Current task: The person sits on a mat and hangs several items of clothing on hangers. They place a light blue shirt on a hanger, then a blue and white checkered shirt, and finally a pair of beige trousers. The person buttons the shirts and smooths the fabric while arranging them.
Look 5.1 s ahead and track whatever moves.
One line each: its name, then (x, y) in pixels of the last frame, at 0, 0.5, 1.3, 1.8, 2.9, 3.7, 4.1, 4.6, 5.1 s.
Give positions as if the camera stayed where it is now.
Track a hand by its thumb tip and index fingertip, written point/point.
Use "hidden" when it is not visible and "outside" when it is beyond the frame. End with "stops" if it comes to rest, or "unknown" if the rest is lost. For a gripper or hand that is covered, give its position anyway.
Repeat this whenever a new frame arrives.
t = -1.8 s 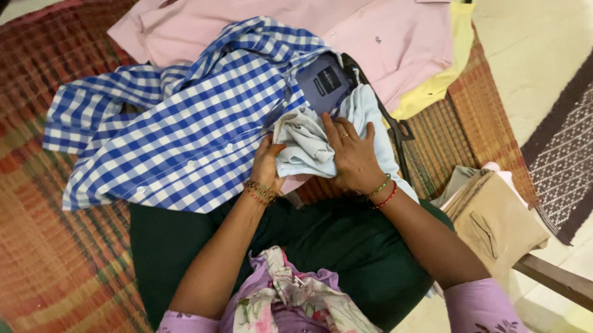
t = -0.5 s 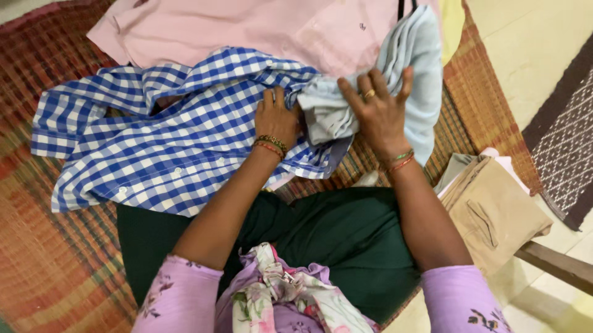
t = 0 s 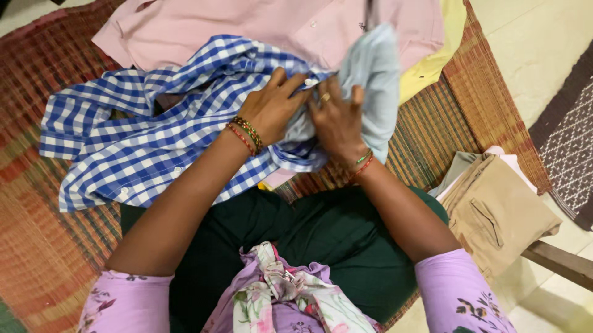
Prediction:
blue and white checkered shirt: (190, 130) (181, 137) (185, 134) (178, 138) (198, 156) (205, 171) (197, 158) (213, 173) (214, 182)
light blue denim garment: (366, 97) (332, 101) (320, 125) (318, 136) (318, 147) (306, 102) (267, 89) (261, 128) (267, 136)
black plastic hanger: (371, 14) (316, 20) (305, 51) (326, 83) (338, 115) (320, 52) (245, 28) (192, 117) (204, 100)
left hand: (281, 112)/(309, 91) (288, 96)/(311, 45) (300, 92)/(309, 72) (286, 103)/(296, 84) (272, 89)/(284, 46) (247, 91)/(225, 79) (167, 89)/(136, 69) (174, 142)/(159, 128) (192, 131)/(171, 119)
right hand: (316, 102)/(312, 90) (285, 130)/(281, 119) (343, 117)/(334, 66) (334, 126)/(345, 89) (355, 128)/(334, 104) (442, 84)/(447, 70) (330, 92)/(320, 87) (336, 96)/(347, 82) (363, 103)/(350, 85)

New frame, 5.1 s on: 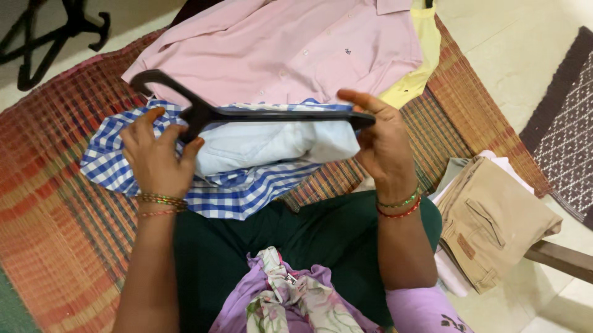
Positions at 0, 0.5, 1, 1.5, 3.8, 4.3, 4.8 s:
blue and white checkered shirt: (222, 190) (162, 142) (181, 158) (175, 156) (177, 122) (205, 163) (203, 158)
light blue denim garment: (269, 143) (272, 154) (292, 170) (213, 152) (316, 121) (315, 147) (315, 142)
black plastic hanger: (213, 115) (226, 124) (217, 138) (206, 132) (353, 79) (342, 113) (322, 106)
left hand: (203, 143)/(185, 133) (225, 164)/(196, 149) (293, 149)/(334, 128) (279, 137)/(315, 114) unknown
right hand: (353, 109)/(341, 95) (332, 128)/(326, 116) (350, 127)/(346, 105) (355, 128)/(343, 103) (334, 110)/(342, 85) (332, 129)/(328, 116) (321, 128)/(336, 101)

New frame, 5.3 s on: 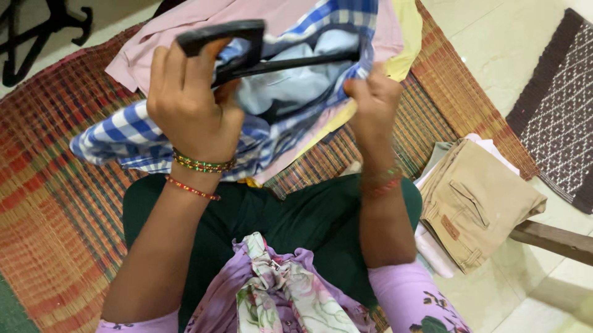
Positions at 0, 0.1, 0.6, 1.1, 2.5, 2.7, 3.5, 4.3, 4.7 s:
blue and white checkered shirt: (250, 134) (245, 149) (260, 163) (258, 158) (321, 103) (300, 135) (259, 144) (255, 143) (259, 153)
light blue denim garment: (292, 85) (272, 106) (302, 130) (305, 125) (358, 57) (367, 45) (296, 79) (289, 174) (286, 194)
black plastic hanger: (250, 65) (221, 75) (274, 121) (249, 112) hidden hidden (264, 107) (266, 207) (257, 217)
left hand: (221, 87)/(217, 49) (196, 87)/(194, 46) (240, 110)/(244, 70) (229, 87)/(232, 63) (338, 293)/(345, 249) (293, 229)/(269, 207) (297, 253)/(309, 229) (252, 194)/(247, 180) (232, 205)/(235, 199)
right hand: (347, 85)/(354, 91) (345, 141)/(346, 136) (344, 84)/(348, 62) (428, 89)/(431, 88) unknown

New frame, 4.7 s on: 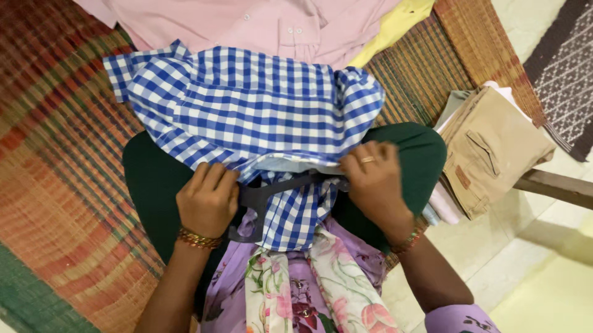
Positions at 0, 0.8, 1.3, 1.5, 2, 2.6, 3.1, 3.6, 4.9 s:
blue and white checkered shirt: (259, 120) (298, 147) (299, 149) (303, 144) (290, 150) (289, 153) (283, 112) (282, 133) (282, 144)
light blue denim garment: (292, 166) (345, 106) (317, 92) (322, 92) (299, 92) (308, 81) (362, 38) hidden hidden
black plastic hanger: (261, 192) (288, 117) (307, 70) (306, 75) (275, 62) outside outside hidden (271, 41)
left hand: (232, 180)/(235, 173) (250, 123)/(248, 95) (267, 72)/(265, 59) (264, 82)/(264, 68) (280, 62)/(256, 61) (265, 86)/(200, 41) (299, 155)/(256, 131) (274, 280)/(248, 237) (260, 144)/(259, 136)
right hand: (344, 165)/(345, 162) (448, 90)/(449, 98) (374, 83)/(374, 74) (361, 90)/(396, 72) (361, 87)/(371, 85) (386, 21)/(389, 9) outside unknown

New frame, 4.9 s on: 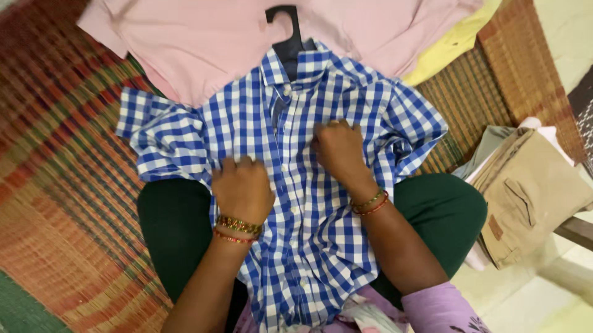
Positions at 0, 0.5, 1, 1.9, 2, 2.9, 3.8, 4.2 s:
left hand: (268, 178)/(266, 167) (273, 139)/(269, 136) (275, 135)/(270, 135) (296, 131)/(291, 132) (296, 133)/(291, 133) (295, 134)/(293, 132) (285, 117)/(284, 118) (290, 97)/(291, 93)
right hand: (313, 141)/(315, 137) (294, 139)/(295, 134) (291, 135)/(285, 124) (305, 134)/(310, 121) (304, 134)/(310, 122) (304, 131)/(306, 125) (309, 112)/(306, 94) (307, 93)/(309, 96)

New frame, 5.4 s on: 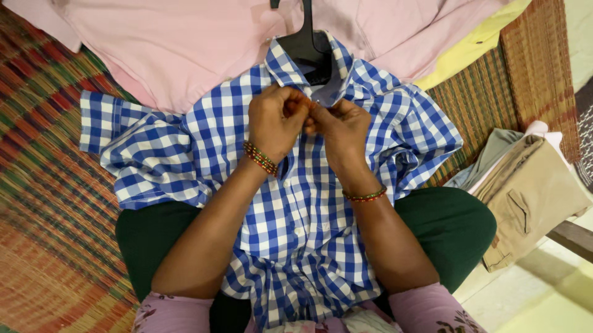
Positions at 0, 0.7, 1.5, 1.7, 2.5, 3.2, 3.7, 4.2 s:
left hand: (306, 103)/(303, 100) (302, 93)/(299, 92) (304, 96)/(297, 99) (302, 97)/(298, 98) (304, 97)/(297, 95) (261, 83)/(261, 68) (276, 90)/(280, 88) (278, 55)/(268, 42)
right hand: (315, 103)/(317, 110) (314, 103)/(312, 109) (313, 100)/(316, 112) (310, 103)/(312, 111) (307, 100)/(305, 100) (358, 82)/(352, 45) (360, 83)/(365, 91) (370, 59)/(373, 53)

